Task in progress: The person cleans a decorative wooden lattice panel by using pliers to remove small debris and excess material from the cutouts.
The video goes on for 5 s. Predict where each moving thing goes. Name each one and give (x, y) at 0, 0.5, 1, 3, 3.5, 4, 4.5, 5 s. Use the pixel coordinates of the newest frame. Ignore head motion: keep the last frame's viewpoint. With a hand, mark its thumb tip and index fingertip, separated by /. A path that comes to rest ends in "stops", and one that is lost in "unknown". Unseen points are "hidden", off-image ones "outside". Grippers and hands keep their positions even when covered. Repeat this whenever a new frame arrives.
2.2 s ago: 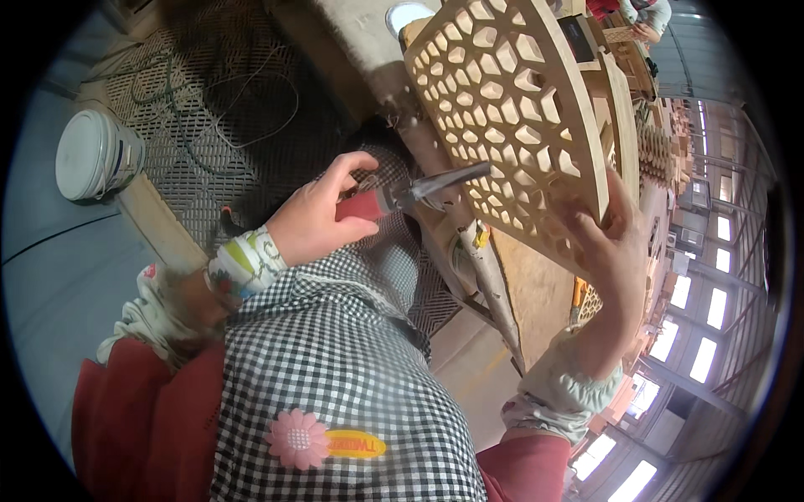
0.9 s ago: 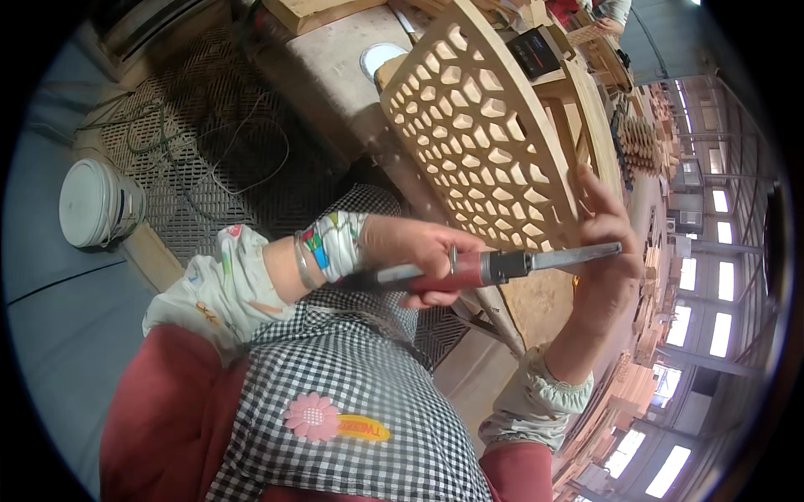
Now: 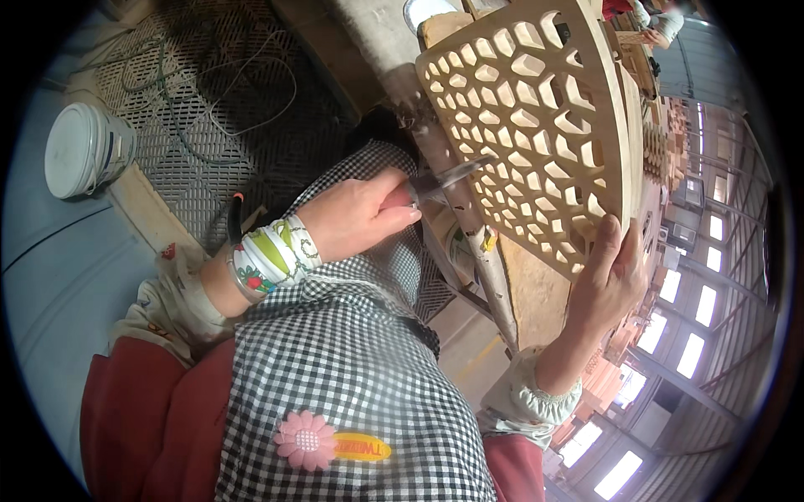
red and black pneumatic file tool: (412, 191) (427, 182) (414, 165) (399, 181) (431, 171) (423, 183) (424, 194) (414, 188)
left hand: (409, 214)/(399, 185) (430, 201)/(411, 181) (405, 187)/(396, 164) (397, 205)/(369, 181) (443, 182)/(415, 201) (439, 179)/(414, 210) (429, 192)/(408, 221) (419, 192)/(395, 219)
right hand: (614, 211)/(604, 224) (609, 214)/(607, 218) (612, 209)/(605, 208) (597, 195)/(602, 235) (601, 207)/(600, 227) (606, 211)/(602, 219) stops

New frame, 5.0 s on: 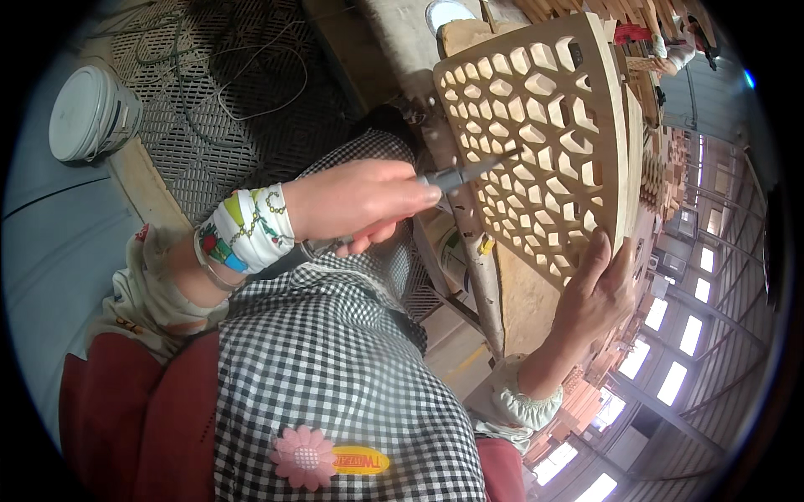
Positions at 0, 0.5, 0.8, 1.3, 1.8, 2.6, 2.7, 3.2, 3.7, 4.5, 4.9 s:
red and black pneumatic file tool: (425, 188) (445, 188) (441, 182) (444, 194) (445, 194) (453, 200) (455, 203) (436, 204) (442, 162) (434, 143) (430, 150)
left hand: (430, 192)/(402, 216) (455, 187)/(429, 215) (454, 177)/(427, 212) (455, 179)/(430, 219) (451, 209)/(425, 221) (462, 191)/(433, 229) (462, 192)/(434, 231) (440, 200)/(411, 231) (449, 167)/(417, 196) (435, 147)/(408, 179) (433, 151)/(408, 183)

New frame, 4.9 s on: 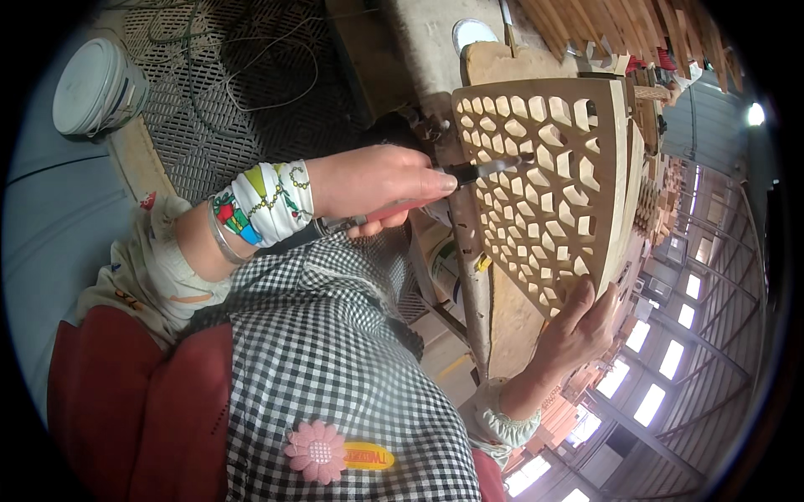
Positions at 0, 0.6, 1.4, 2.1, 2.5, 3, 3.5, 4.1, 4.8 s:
red and black pneumatic file tool: (443, 179) (427, 197) (444, 172) (453, 179) (410, 157) (425, 145) (413, 149) (422, 116) (427, 123)
left hand: (447, 182)/(418, 208) (431, 197)/(402, 222) (441, 183)/(414, 205) (457, 182)/(421, 211) (408, 168)/(381, 187) (433, 163)/(405, 156) (417, 160)/(385, 167) (424, 124)/(413, 117) (424, 131)/(409, 131)

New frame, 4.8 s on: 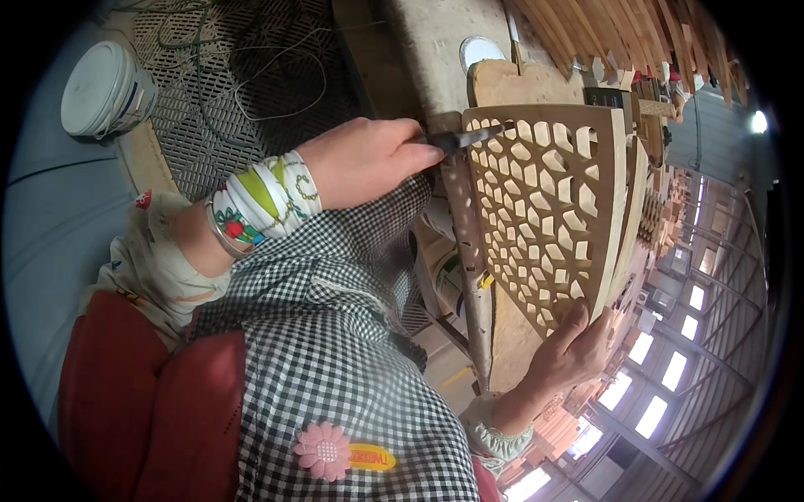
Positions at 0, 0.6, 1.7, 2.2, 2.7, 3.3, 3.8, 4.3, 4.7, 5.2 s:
wooden lattice panel: (544, 212) (538, 206) (571, 291) (569, 293) (582, 294) (577, 292) (573, 291) (553, 252) (534, 204) (533, 199)
red and black pneumatic file tool: (431, 144) (448, 132) (647, 236) (620, 246) (617, 257) (628, 251) (628, 256) (619, 264) (272, 141) (281, 196)
orange air blow gun: hidden hidden (559, 340) (559, 340) (545, 333) (551, 329) (535, 312) (527, 313) stops
left hand: (428, 153)/(413, 151) (451, 153)/(419, 137) (594, 291)/(642, 222) (579, 286)/(625, 230) (573, 295)/(623, 251) (580, 290)/(629, 248) (583, 299)/(619, 247) (568, 298)/(624, 250) (289, 134)/(290, 132) (280, 206)/(288, 202)
right hand: (590, 302)/(584, 301) (581, 291)/(578, 301) (566, 310)/(587, 312) (531, 343)/(552, 343) (537, 347)/(550, 340) (535, 342)/(535, 323) (526, 328)/(544, 319) (532, 295)/(548, 286) (533, 292)/(545, 288) (518, 285)/(531, 278)

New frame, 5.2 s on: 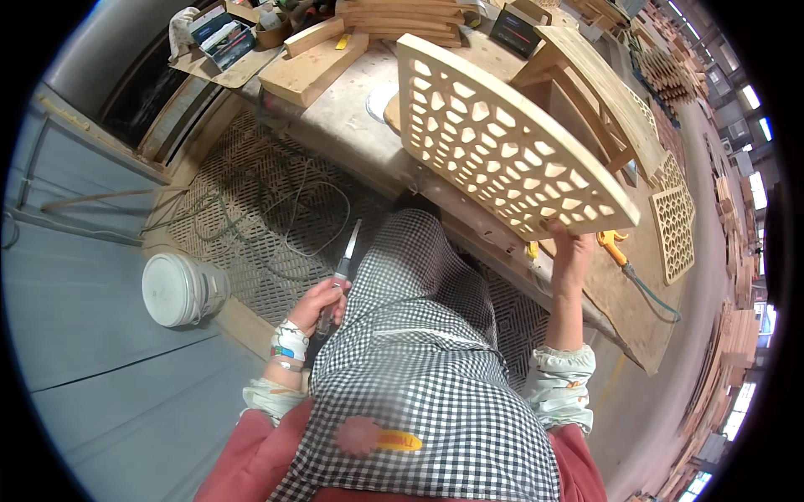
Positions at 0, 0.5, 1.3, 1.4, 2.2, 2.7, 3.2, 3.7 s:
wooden lattice panel: (500, 148) (567, 153) (526, 142) (528, 140) (535, 139) (528, 141) (531, 141) (547, 137)
red and black pneumatic file tool: (338, 281) (349, 277) (443, 252) (450, 241) (468, 217) (468, 224) (444, 255) (429, 233)
left hand: (339, 287)/(347, 284) (355, 287)/(356, 286) (450, 270)/(434, 240) (460, 260)/(443, 231) (476, 231)/(458, 213) (480, 221)/(474, 233) (449, 276)/(443, 264) (431, 263)/(433, 247)
right hand: (551, 220)/(558, 206) (643, 193)/(650, 174) (576, 136)/(581, 116) (577, 139)/(579, 121) (578, 122)/(568, 108) (573, 120)/(572, 109) (575, 119)/(579, 122) (604, 140)/(599, 124)

